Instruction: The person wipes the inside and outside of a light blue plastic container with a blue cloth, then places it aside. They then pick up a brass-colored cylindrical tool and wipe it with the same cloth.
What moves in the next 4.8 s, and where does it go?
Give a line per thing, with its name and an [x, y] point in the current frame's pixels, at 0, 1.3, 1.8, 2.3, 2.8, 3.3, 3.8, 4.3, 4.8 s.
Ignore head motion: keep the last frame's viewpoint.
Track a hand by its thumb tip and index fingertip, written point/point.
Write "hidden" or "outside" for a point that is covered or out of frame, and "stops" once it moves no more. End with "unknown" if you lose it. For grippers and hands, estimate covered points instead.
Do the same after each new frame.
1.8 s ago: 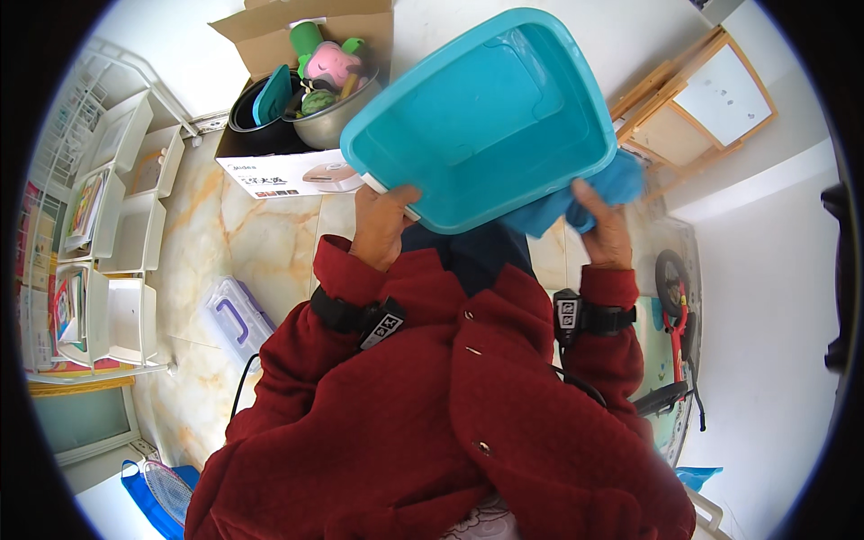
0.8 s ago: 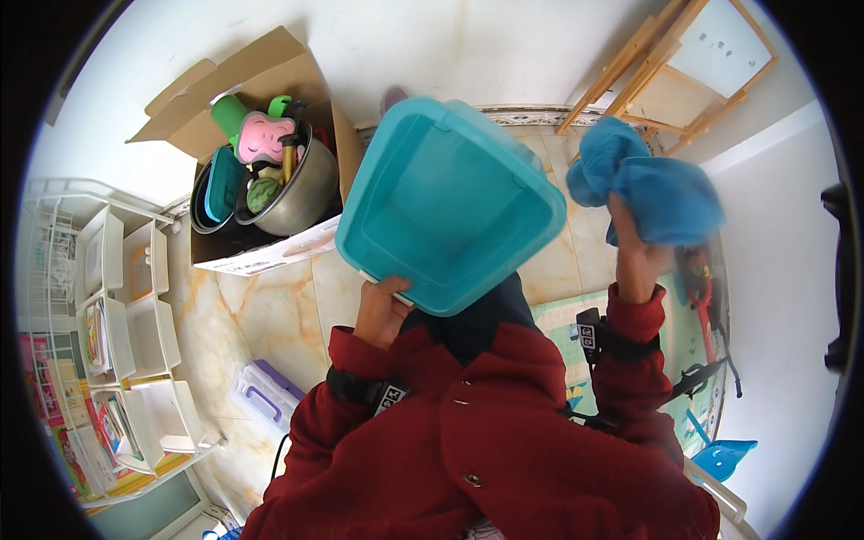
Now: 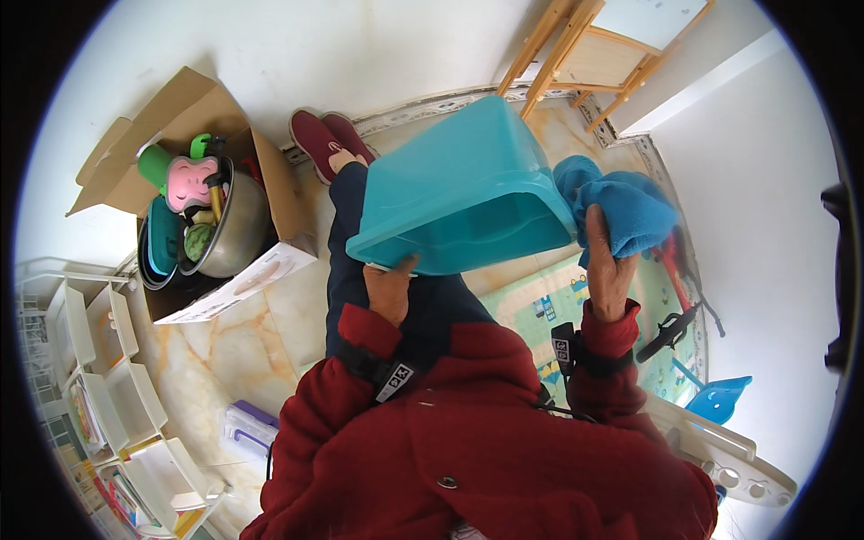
light blue plastic container: [462, 192] [446, 215] [460, 215] [457, 207] [439, 227] [416, 274] [442, 250] [435, 243] [442, 231]
blue cloth: [618, 207] [505, 243] [533, 259] [524, 249] [544, 242] [557, 207] [551, 209] [585, 205] [491, 258]
left hand: [415, 255]/[401, 231] [428, 266]/[406, 220] [418, 259]/[403, 215] [419, 247]/[407, 218] [380, 233]/[361, 199] [349, 248]/[321, 193] [384, 279]/[362, 239] [372, 279]/[370, 232] [397, 286]/[388, 227]
right hand: [593, 211]/[606, 193] [483, 280]/[482, 245] [515, 283]/[521, 245] [512, 263]/[513, 227] [531, 245]/[534, 212] [502, 229]/[519, 201] [514, 220]/[515, 212] [582, 193]/[587, 179] [510, 280]/[490, 258]

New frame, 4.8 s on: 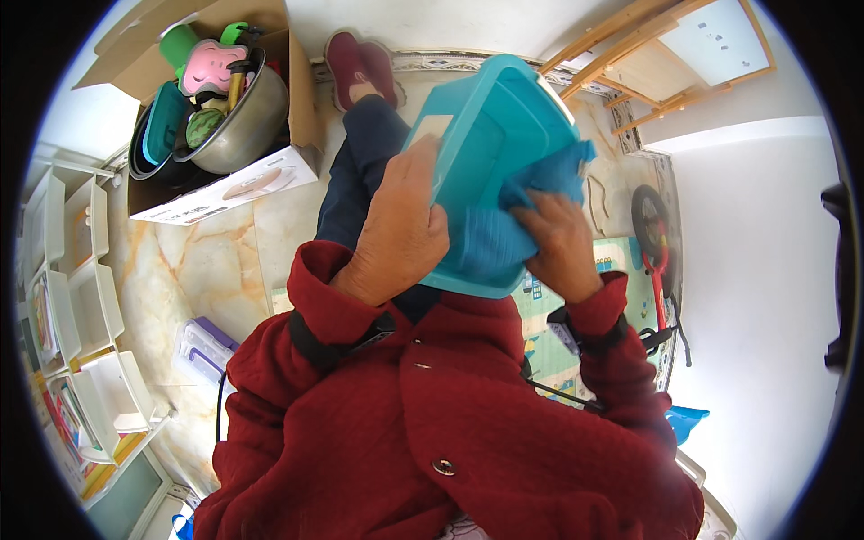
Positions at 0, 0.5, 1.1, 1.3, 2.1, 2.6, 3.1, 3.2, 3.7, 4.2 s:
light blue plastic container: [493, 162] [517, 192] [511, 185] [506, 174] [492, 191] [492, 197] [498, 197] [496, 195] [483, 190] [474, 185]
blue cloth: [520, 209] [507, 235] [464, 165] [471, 173] [470, 148] [464, 151] [488, 170] [480, 186] [462, 138] [447, 146]
left hand: [427, 206]/[436, 141] [447, 212]/[476, 148] [421, 200]/[440, 144] [416, 196]/[433, 144] [417, 198]/[431, 149] [414, 200]/[429, 149] [420, 207]/[433, 154] [418, 205]/[429, 153] [408, 201]/[416, 153] [400, 198]/[410, 153]
right hand: [532, 238]/[520, 209] [490, 265]/[480, 250] [441, 178]/[450, 174] [435, 213]/[430, 203] [478, 145]/[474, 135] [464, 165]/[455, 155] [508, 188]/[501, 176] [506, 197]/[495, 182] [453, 150]/[447, 138] [448, 153]/[450, 149]

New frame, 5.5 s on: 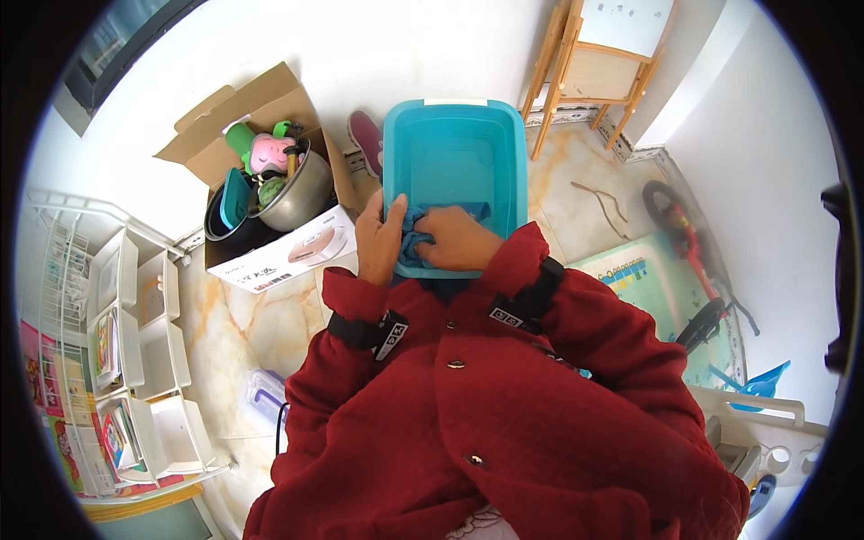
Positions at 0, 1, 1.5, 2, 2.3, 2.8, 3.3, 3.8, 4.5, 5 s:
light blue plastic container: [454, 182] [469, 185] [474, 179] [468, 184] [464, 186] [463, 182] [450, 181] [445, 182] [504, 164] [510, 164]
blue cloth: [429, 229] [438, 132] [422, 145] [546, 138] [518, 141] [506, 241] [509, 212] [469, 245] [565, 157] [583, 150]
left hand: [401, 196]/[403, 190] [424, 202]/[417, 181] [426, 204]/[421, 182] [424, 202]/[416, 184] [420, 206]/[413, 187] [416, 205]/[409, 189] [412, 202]/[403, 192] [414, 200]/[409, 193] [420, 194]/[431, 200] [441, 196]/[448, 208]
right hand: [417, 244]/[422, 237] [445, 158]/[443, 136] [441, 167]/[437, 141] [566, 140]/[574, 136] [521, 161]/[528, 146] [520, 258]/[513, 236] [517, 228]/[512, 205] [489, 252]/[460, 223] [557, 175]/[557, 162] [567, 169]/[570, 155]

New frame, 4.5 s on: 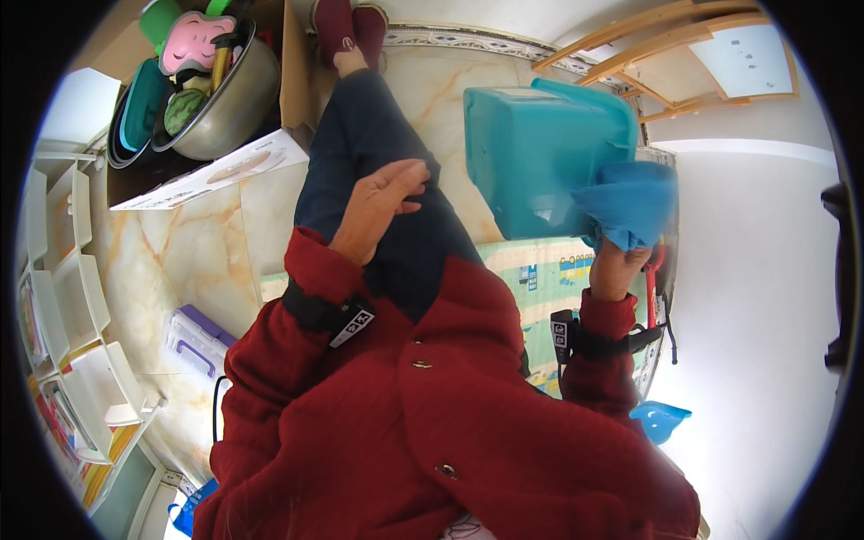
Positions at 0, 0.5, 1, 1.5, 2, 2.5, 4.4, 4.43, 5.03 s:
light blue plastic container: [547, 159] [554, 163] [539, 167] [523, 166] [484, 153] [495, 151] [483, 208] [482, 208] [473, 209]
blue cloth: [628, 205] [654, 215] [544, 255] [607, 236] [514, 215] [494, 228] [534, 170] [531, 183] [493, 139]
left hand: [416, 167]/[424, 165] [445, 175]/[442, 176] [471, 223]/[500, 187] [492, 246]/[498, 232] [476, 235]/[479, 220] [466, 213]/[469, 205] [450, 248]/[448, 240] [450, 248]/[448, 238] [424, 178]/[443, 188]
right hand: [606, 218]/[614, 203] [623, 221]/[635, 205] [555, 259]/[547, 224] [631, 253]/[643, 227] [512, 241]/[524, 194] [504, 261]/[498, 230] [538, 205]/[537, 175] [536, 218]/[533, 185] [499, 167]/[496, 128]

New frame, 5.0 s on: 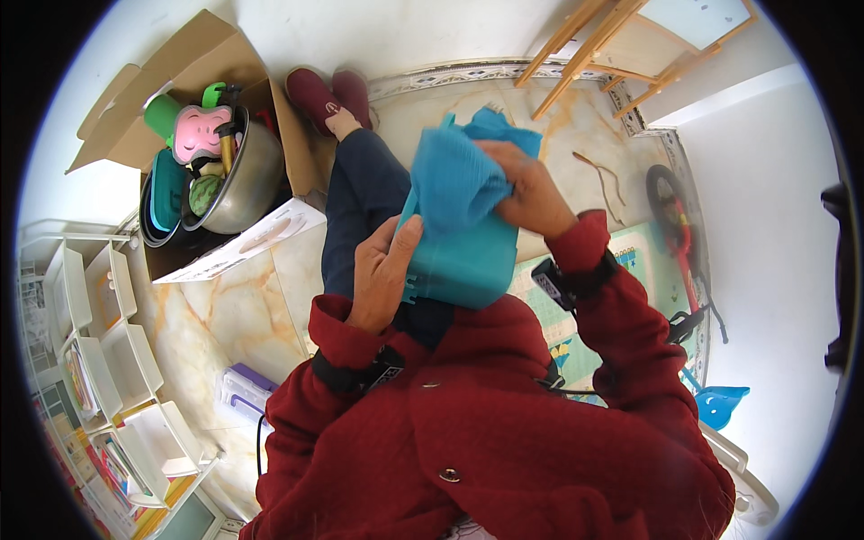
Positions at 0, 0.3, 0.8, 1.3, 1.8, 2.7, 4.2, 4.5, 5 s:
light blue plastic container: [459, 236] [441, 215] [423, 202] [411, 183] [409, 192] [391, 208] [251, 343] [268, 320] [295, 340]
blue cloth: [466, 169] [509, 114] [534, 198] [442, 239] [486, 220] [487, 242] [511, 244] [506, 245] [467, 231]
left hand: [408, 219]/[430, 223] [385, 227]/[395, 235] [337, 203]/[350, 203] [333, 195]/[348, 194] [320, 201]/[336, 194] [311, 220]/[335, 211] [241, 364]/[239, 359] [301, 339]/[292, 338] [328, 380]/[328, 370]
right hand: [479, 192]/[465, 158] [512, 130]/[499, 131] [548, 184]/[535, 183] [452, 245]/[448, 202] [492, 253]/[487, 227] [489, 261]/[483, 224] [538, 223]/[524, 210] [534, 223]/[519, 209] [495, 203]/[475, 193]

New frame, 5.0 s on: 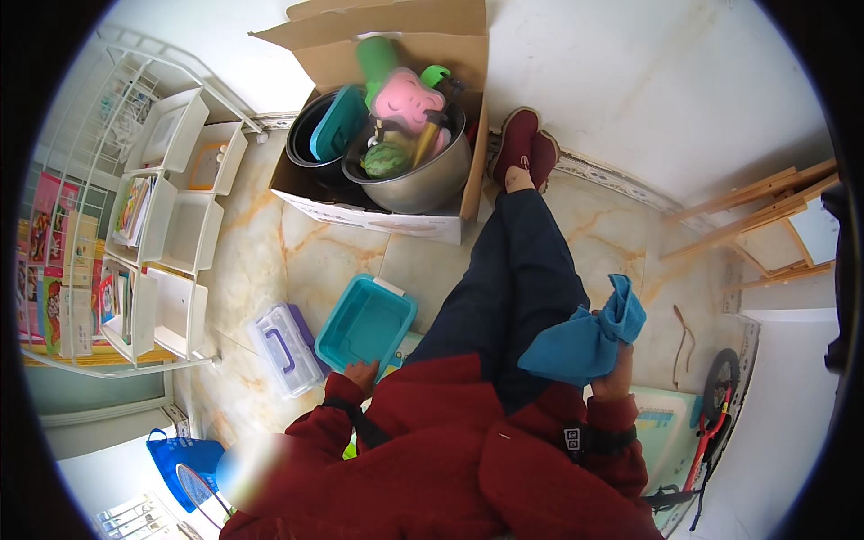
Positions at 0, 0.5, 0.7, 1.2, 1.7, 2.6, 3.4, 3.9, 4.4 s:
blue cloth: [583, 337] [553, 325] stops
pink knee pad: [406, 101] [406, 101] [406, 101] [410, 102] [408, 101] [332, 39] [349, 72] [395, 100] [384, 102]
left hand: [370, 374]/[375, 365] [362, 311]/[366, 314] [332, 177]/[337, 183] [395, 99]/[372, 90] [396, 101]/[390, 104] [299, 56]/[304, 51] [324, 76]/[327, 74] [376, 116]/[369, 128] [417, 131]/[409, 113]
right hand: [618, 329]/[606, 311] [579, 310]/[565, 299] [577, 307]/[563, 295] [582, 311]/[562, 298] [581, 309]/[563, 296] [574, 310]/[559, 299] stops

